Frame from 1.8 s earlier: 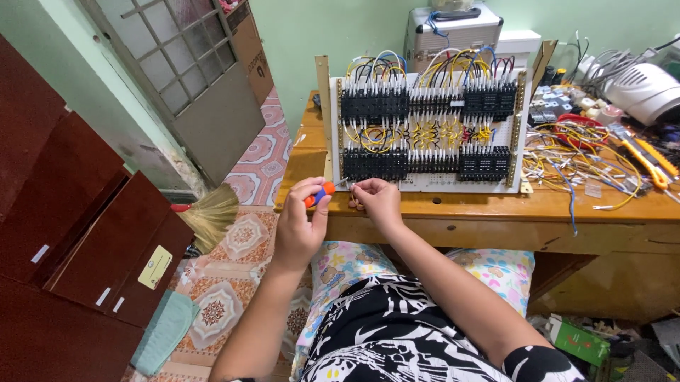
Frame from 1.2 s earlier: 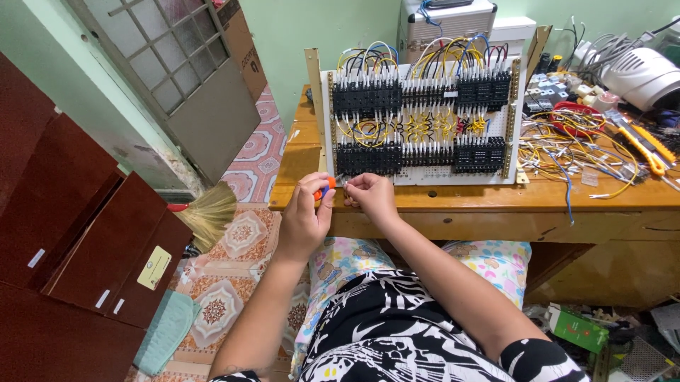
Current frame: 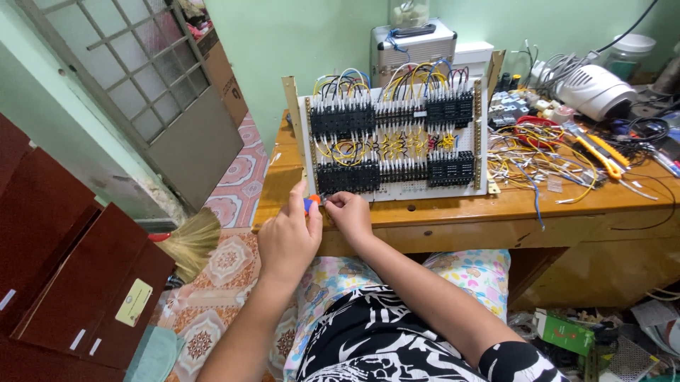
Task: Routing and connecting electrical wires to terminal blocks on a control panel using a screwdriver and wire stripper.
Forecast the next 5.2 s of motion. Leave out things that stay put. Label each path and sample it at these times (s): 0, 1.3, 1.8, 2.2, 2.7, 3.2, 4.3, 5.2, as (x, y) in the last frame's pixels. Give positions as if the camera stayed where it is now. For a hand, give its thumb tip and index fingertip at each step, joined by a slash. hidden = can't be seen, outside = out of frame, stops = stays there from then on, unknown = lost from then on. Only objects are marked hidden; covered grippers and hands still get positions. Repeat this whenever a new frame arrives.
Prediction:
orange and blue screwdriver: (313, 201) (223, 234) (271, 228) (281, 230) (312, 209) (312, 203) (298, 204) (298, 200)
left hand: (314, 207)/(306, 185) (220, 216)/(221, 210) (279, 220)/(281, 215) (292, 222)/(291, 217) (323, 206)/(319, 209) (321, 204)/(321, 213) (307, 207)/(303, 197) (296, 205)/(285, 191)

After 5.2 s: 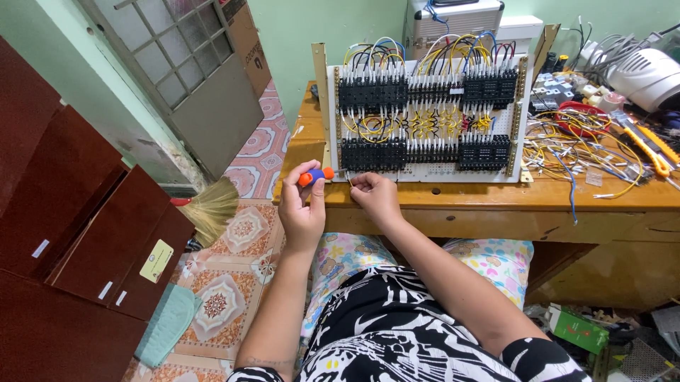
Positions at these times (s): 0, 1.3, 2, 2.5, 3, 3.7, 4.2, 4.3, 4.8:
orange and blue screwdriver: (322, 174) (335, 180) stops
left hand: (320, 179)/(309, 164) (333, 193)/(328, 173) (333, 193)/(328, 181) (334, 193)/(321, 176) (329, 195)/(323, 177) (332, 192)/(325, 176) (336, 191)/(322, 168) (336, 189)/(323, 168) (332, 187)/(324, 164)

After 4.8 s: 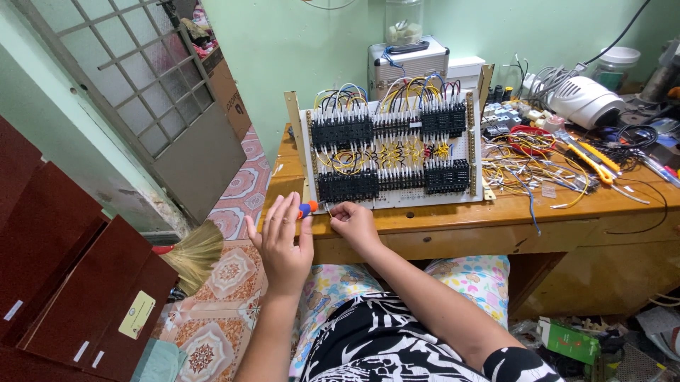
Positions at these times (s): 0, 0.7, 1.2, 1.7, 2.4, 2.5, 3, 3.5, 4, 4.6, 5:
orange and blue screwdriver: (310, 207) (311, 209) (311, 209) (312, 209) (314, 209) (314, 209) (317, 208) (319, 213) (319, 213) (329, 211) (339, 208)
yellow and black jumper wire: (329, 214) (330, 215) (330, 214) (330, 214) (339, 220) (340, 221) (343, 218) (342, 217) (339, 217) (342, 219) (349, 217)
left hand: (309, 216)/(300, 196) (314, 220)/(298, 200) (307, 219)/(298, 201) (310, 219)/(297, 200) (317, 220)/(305, 201) (316, 220)/(305, 201) (317, 220)/(311, 204) (323, 226)/(319, 210) (325, 224)/(318, 207) (331, 223)/(320, 207) (344, 219)/(337, 200)
right hand: (331, 221)/(330, 214) (332, 221)/(331, 214) (332, 221)/(331, 213) (331, 221)/(330, 213) (351, 224)/(347, 216) (353, 221)/(351, 213) (354, 214)/(355, 207) (354, 203)/(363, 193) (347, 205)/(346, 197) (349, 209)/(348, 205) (352, 207)/(353, 205)

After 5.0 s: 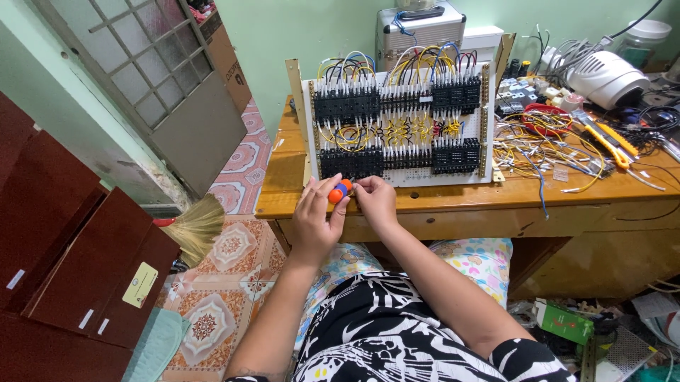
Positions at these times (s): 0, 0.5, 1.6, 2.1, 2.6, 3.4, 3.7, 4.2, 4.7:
orange and blue screwdriver: (343, 187) (353, 187) (349, 189) (350, 187) (346, 188) (347, 190) (351, 196) (358, 177) (330, 183)
left hand: (348, 198)/(341, 178) (361, 199)/(358, 185) (360, 196)/(348, 182) (361, 197)/(343, 155) (353, 195)/(345, 167) (351, 199)/(344, 173) (363, 199)/(352, 190) (367, 175)/(358, 162) (330, 182)/(322, 184)

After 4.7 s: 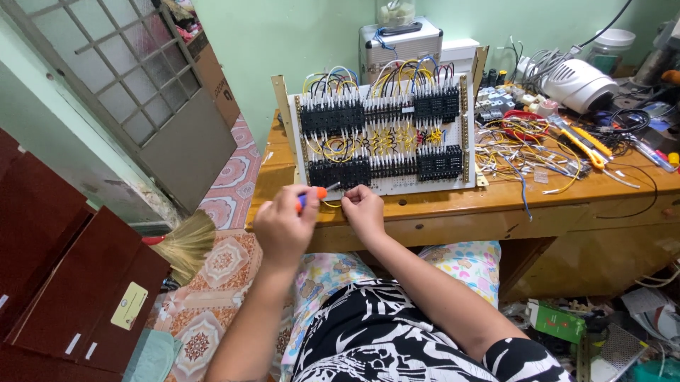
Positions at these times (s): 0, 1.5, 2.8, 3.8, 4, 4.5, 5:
orange and blue screwdriver: (317, 194) (267, 182) (324, 202) (337, 200) stops
left hand: (317, 193)/(308, 195) (235, 186)/(247, 188) (326, 215)/(315, 199) (335, 216)/(337, 196) (337, 213)/(332, 196) (342, 211)/(340, 201) (343, 209)/(337, 194)

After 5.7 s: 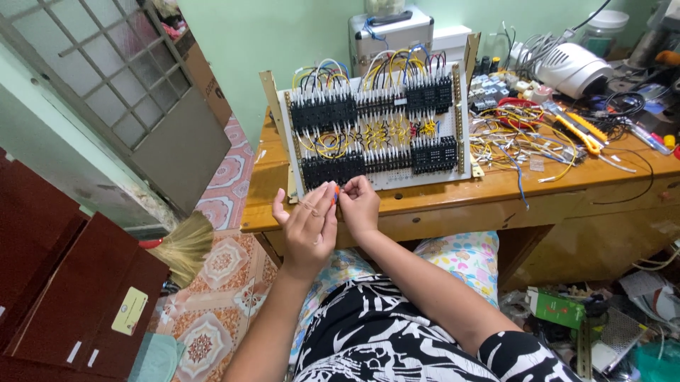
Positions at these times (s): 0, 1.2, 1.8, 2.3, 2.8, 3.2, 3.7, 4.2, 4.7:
orange and blue screwdriver: (336, 192) (332, 192) (332, 193) (333, 196) (329, 198) (235, 180) (248, 179) (251, 180) (254, 180)
thin loose wire with white ferrules: hidden hidden hidden hidden hidden (493, 151) (485, 154) (506, 93) (514, 78)
left hand: (336, 205)/(338, 189) (342, 207)/(330, 185) (339, 202)/(340, 186) (336, 207)/(332, 185) (338, 212)/(330, 198) (242, 196)/(241, 195) (252, 192)/(254, 187) (257, 194)/(255, 187) (259, 195)/(254, 184)
right hand: (344, 192)/(346, 190) (343, 193)/(346, 191) (343, 193)/(345, 191) (343, 193)/(345, 191) (342, 198)/(342, 195) (410, 185)/(416, 181) (481, 166)/(482, 158) (508, 77)/(512, 69) (514, 70)/(519, 60)

